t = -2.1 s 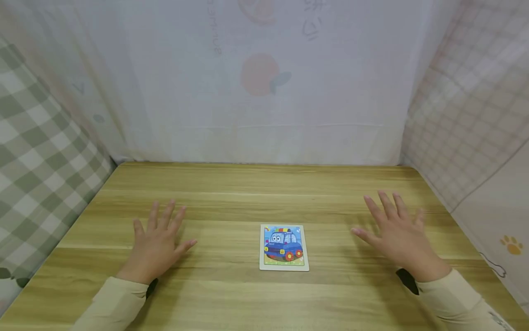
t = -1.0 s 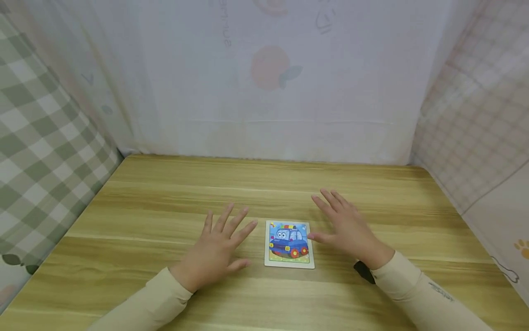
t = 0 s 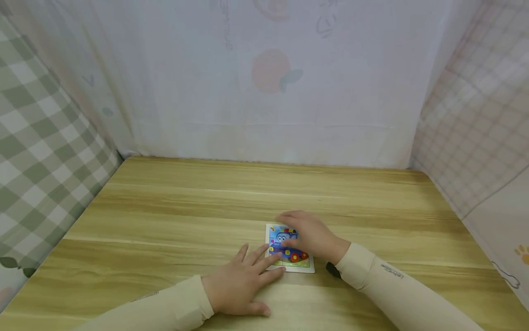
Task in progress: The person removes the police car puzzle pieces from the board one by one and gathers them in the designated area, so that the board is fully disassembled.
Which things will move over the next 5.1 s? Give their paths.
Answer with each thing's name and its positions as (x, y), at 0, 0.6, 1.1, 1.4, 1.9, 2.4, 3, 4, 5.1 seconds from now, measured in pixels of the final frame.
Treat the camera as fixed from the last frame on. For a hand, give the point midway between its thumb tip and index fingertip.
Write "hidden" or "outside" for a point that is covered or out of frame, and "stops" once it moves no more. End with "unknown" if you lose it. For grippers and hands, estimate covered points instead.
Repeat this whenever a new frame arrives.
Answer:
blue corner puzzle piece with yellow moon: (276, 232) (276, 232) (276, 231) (276, 231) (276, 231) (276, 230) (277, 230) (316, 220) (339, 235)
right hand: (283, 234) (278, 236) (279, 236) (279, 236) (280, 235) (281, 235) (279, 236) (320, 218) (342, 236)

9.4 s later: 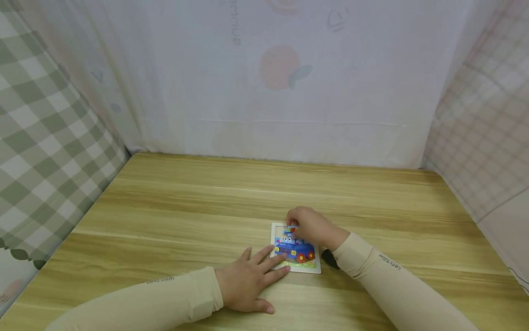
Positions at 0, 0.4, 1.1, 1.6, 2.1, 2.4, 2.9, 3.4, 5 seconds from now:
puzzle piece with red and yellow siren: (293, 230) (293, 230) (298, 225) (318, 220) (336, 223) (348, 226) (363, 232) (370, 237) (373, 241)
right hand: (295, 235) (295, 235) (302, 226) (322, 220) (342, 223) (354, 225) (366, 231) (374, 237) (375, 241)

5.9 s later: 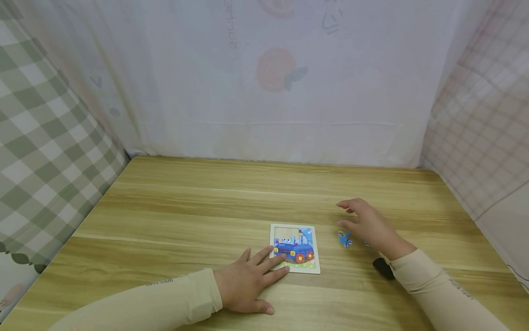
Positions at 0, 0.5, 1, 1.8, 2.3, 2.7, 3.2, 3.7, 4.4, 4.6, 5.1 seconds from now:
blue corner puzzle piece with rear window: (306, 234) (306, 234) (306, 234) (306, 234) (305, 232) (305, 232) (305, 232) (312, 223) (335, 220) (342, 220) (362, 222)
right hand: (345, 216) (327, 224) (313, 233) (308, 239) (307, 238) (308, 236) (309, 234) (317, 224) (341, 219) (346, 218) (367, 221)

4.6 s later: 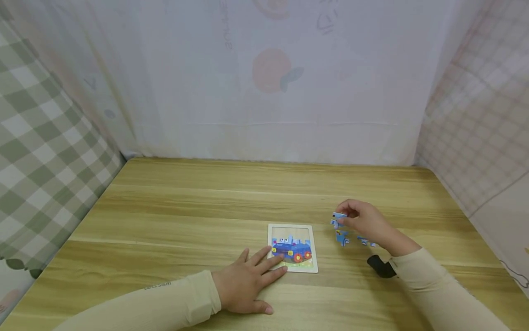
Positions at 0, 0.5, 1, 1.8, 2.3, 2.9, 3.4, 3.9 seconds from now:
blue corner puzzle piece with rear window: (339, 219) (359, 221) (381, 229) (390, 240) (391, 240) stops
right hand: (343, 217) (364, 220) (385, 228) (394, 240) (396, 240) (398, 238) (397, 238) (387, 224)

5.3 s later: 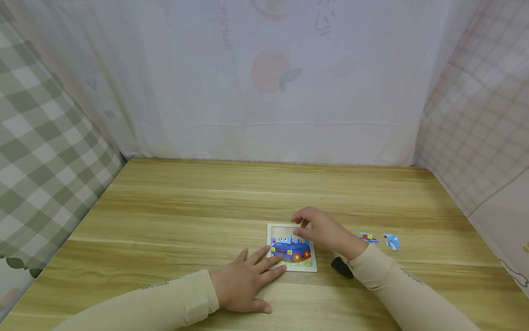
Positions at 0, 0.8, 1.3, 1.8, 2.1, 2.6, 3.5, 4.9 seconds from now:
puzzle piece with car hood and headlight: (277, 245) (277, 245) (278, 245) (278, 244) (278, 245) (278, 243) (279, 240) (340, 232)
right hand: (298, 230) (283, 245) (282, 247) (282, 248) (283, 247) (285, 244) (286, 241) (347, 232)

